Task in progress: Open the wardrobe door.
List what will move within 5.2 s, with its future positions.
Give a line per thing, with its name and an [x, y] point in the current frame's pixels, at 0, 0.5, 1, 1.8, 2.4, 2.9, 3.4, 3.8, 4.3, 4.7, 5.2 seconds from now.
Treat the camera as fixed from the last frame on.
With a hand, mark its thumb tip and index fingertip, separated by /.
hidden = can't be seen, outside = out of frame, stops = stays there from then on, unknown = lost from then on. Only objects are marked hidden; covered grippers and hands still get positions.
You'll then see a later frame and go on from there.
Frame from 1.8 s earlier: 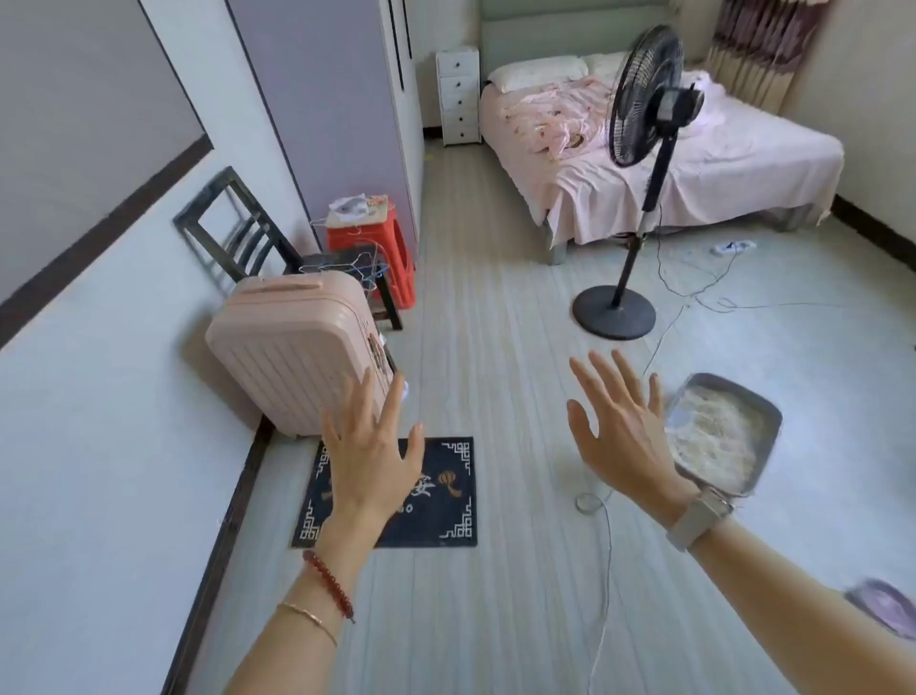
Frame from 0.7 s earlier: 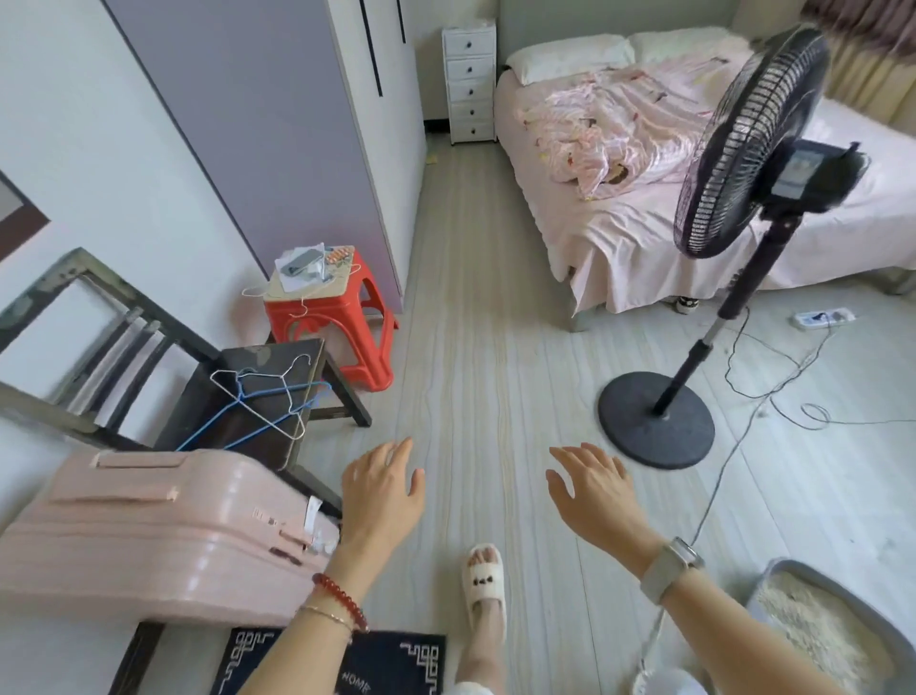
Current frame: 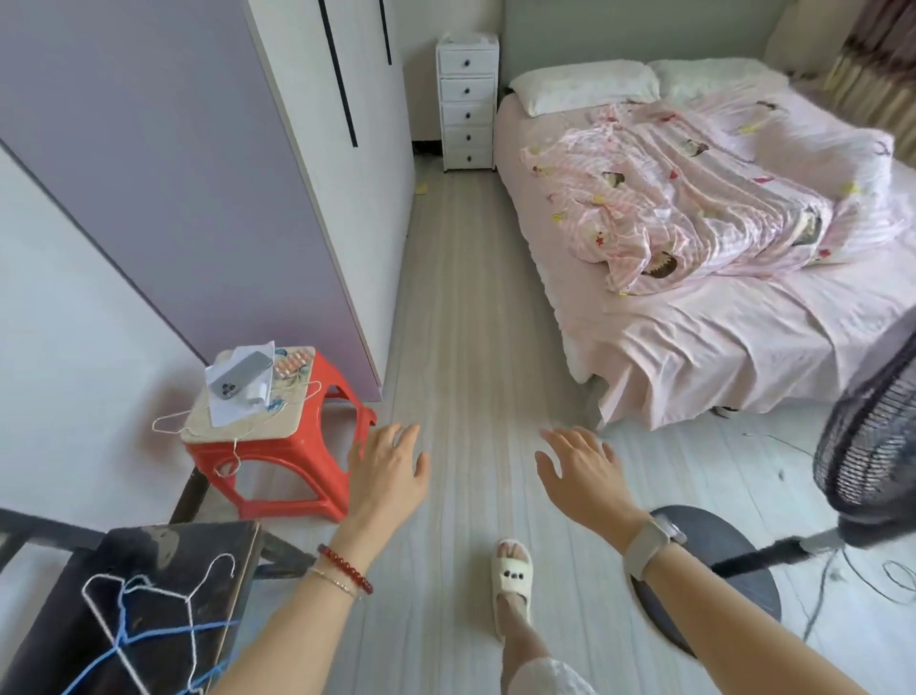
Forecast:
wardrobe door with long black handle: [323, 172] [323, 172] [323, 172] [323, 172] outside outside outside [381, 29] outside stops
plain wardrobe door with lilac inside: [369, 146] [369, 146] [369, 146] [369, 146] [369, 146] [369, 146] [369, 146] [369, 146] [369, 146] [369, 146] outside
left hand: [421, 449]/[413, 418] [427, 229]/[422, 221] [417, 112]/[413, 108] outside outside outside outside outside outside [357, 2]/outside outside
right hand: [538, 449]/[541, 423] [500, 233]/[498, 233] [468, 122]/[467, 126] outside outside outside [457, 9]/[440, 12] [478, 57]/[471, 20] [435, 51]/[431, 45] [370, 9]/outside outside

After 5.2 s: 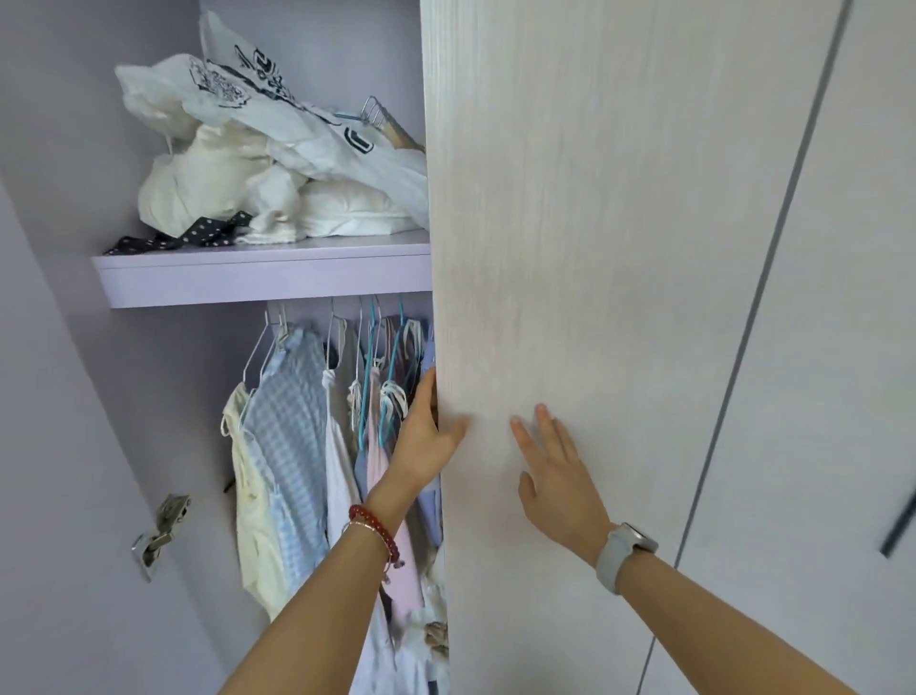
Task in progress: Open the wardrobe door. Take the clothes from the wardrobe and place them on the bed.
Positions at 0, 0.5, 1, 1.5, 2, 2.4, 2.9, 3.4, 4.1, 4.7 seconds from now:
plain wardrobe door with lilac inside: [587, 330] [630, 501] [872, 533] outside outside stops
black trousers on pink hanger: hidden hidden [614, 484] [614, 484] [614, 484] [614, 484] [606, 466] [605, 456] [610, 502] outside
left hand: [470, 415]/[447, 364] [543, 570]/[537, 478] outside outside [790, 564]/[801, 514] [550, 464]/[558, 437] [584, 380]/[588, 360] [576, 388]/[578, 375] [590, 385]/[585, 351] outside
right hand: [524, 466]/[514, 410] [554, 627]/[590, 544] outside outside outside [666, 555]/[657, 517] [618, 388]/[619, 379] [629, 366]/[618, 368] [675, 461]/[658, 468] outside

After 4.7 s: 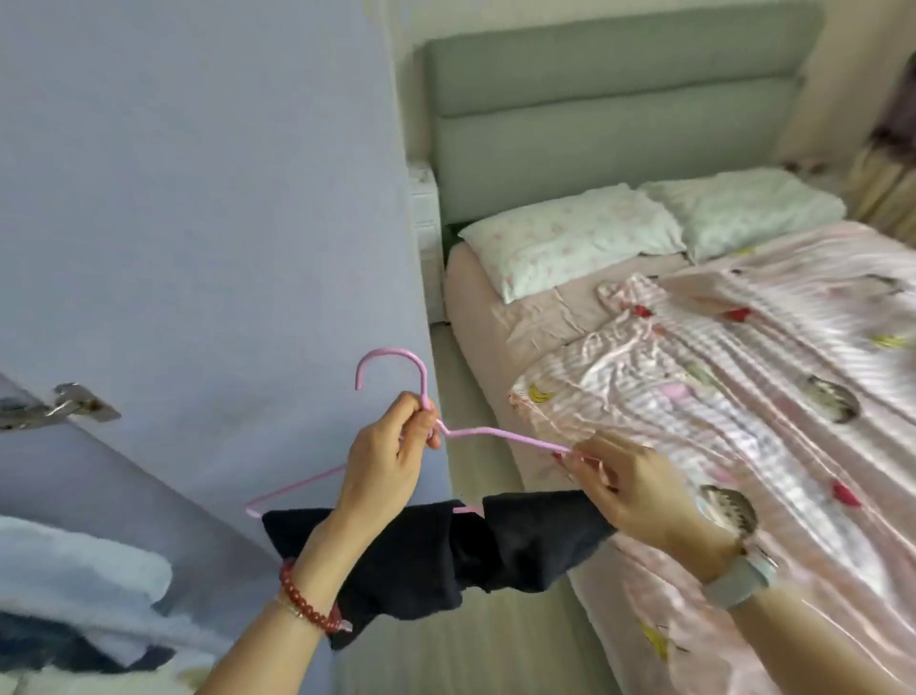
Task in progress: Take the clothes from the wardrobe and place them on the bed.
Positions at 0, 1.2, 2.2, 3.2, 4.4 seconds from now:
black trousers on pink hanger: [451, 547] outside outside outside outside
left hand: [431, 409]/[441, 422] outside outside [877, 566]/[855, 563] outside
right hand: [576, 457]/[570, 463] outside outside outside outside

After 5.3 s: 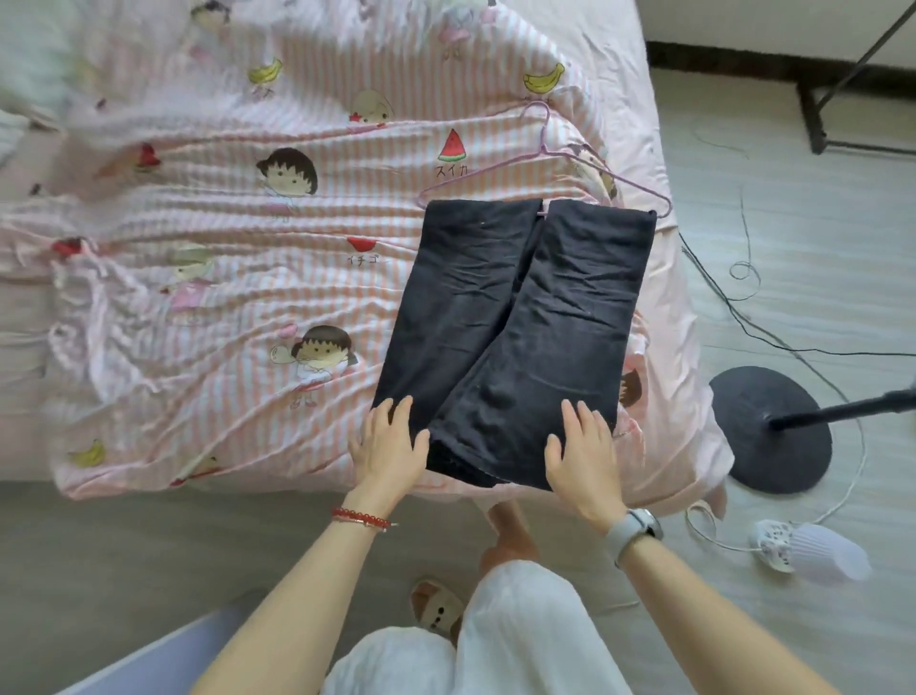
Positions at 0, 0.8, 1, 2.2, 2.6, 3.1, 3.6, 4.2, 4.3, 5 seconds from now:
black trousers on pink hanger: [508, 337] hidden hidden hidden hidden hidden [583, 330] stops
blue and white crochet top on hanger: hidden hidden hidden hidden hidden outside [75, 639] [342, 308] [353, 300] [366, 334]
right hand: [555, 433]/[570, 397] outside unknown

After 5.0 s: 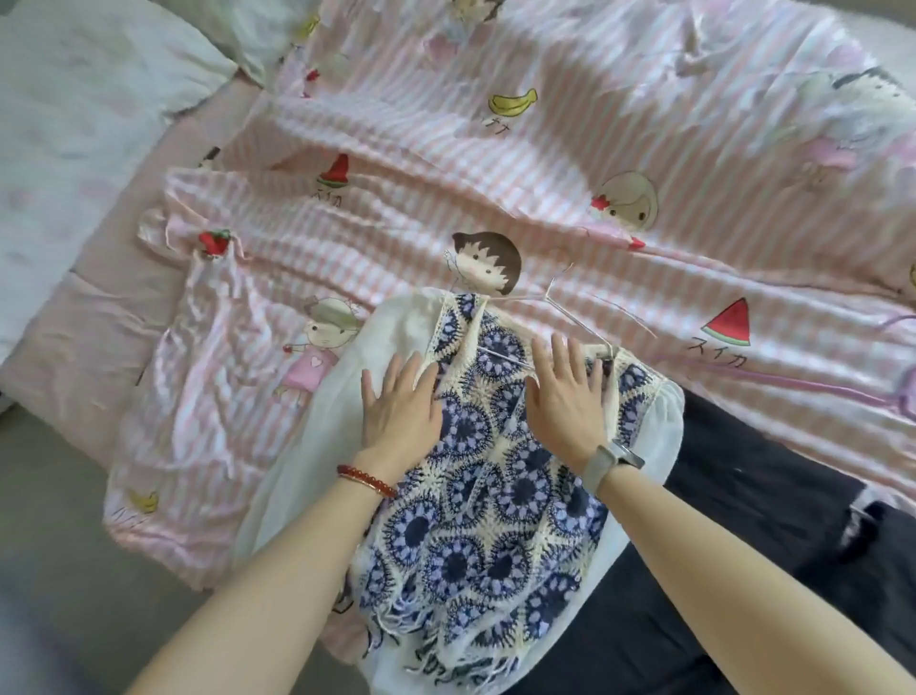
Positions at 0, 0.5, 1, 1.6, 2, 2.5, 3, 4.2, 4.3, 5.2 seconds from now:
grey lettered sweater on purple hanger: outside outside outside outside outside outside outside [69, 555] [98, 471] [316, 387]
left hand: [437, 392]/[434, 351] outside unknown
right hand: [528, 375]/[537, 332] outside unknown

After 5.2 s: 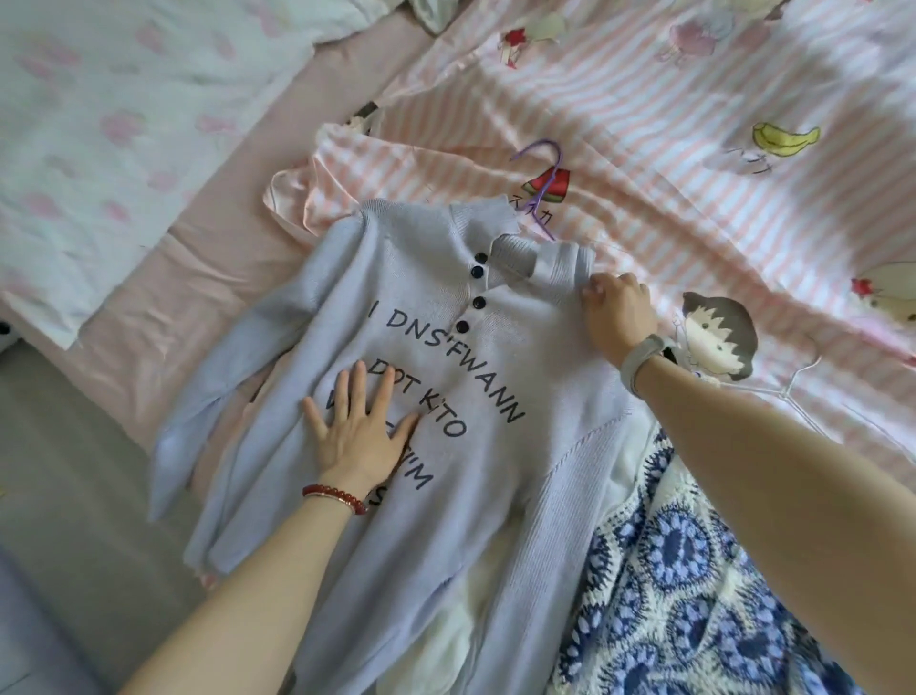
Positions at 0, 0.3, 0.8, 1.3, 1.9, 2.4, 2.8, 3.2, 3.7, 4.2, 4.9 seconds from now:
grey lettered sweater on purple hanger: [429, 416] [425, 407] [387, 403] stops
left hand: [414, 406]/[383, 360] [397, 418]/[379, 377] outside unknown
right hand: [592, 285]/[589, 292] [571, 345]/[580, 297] outside unknown

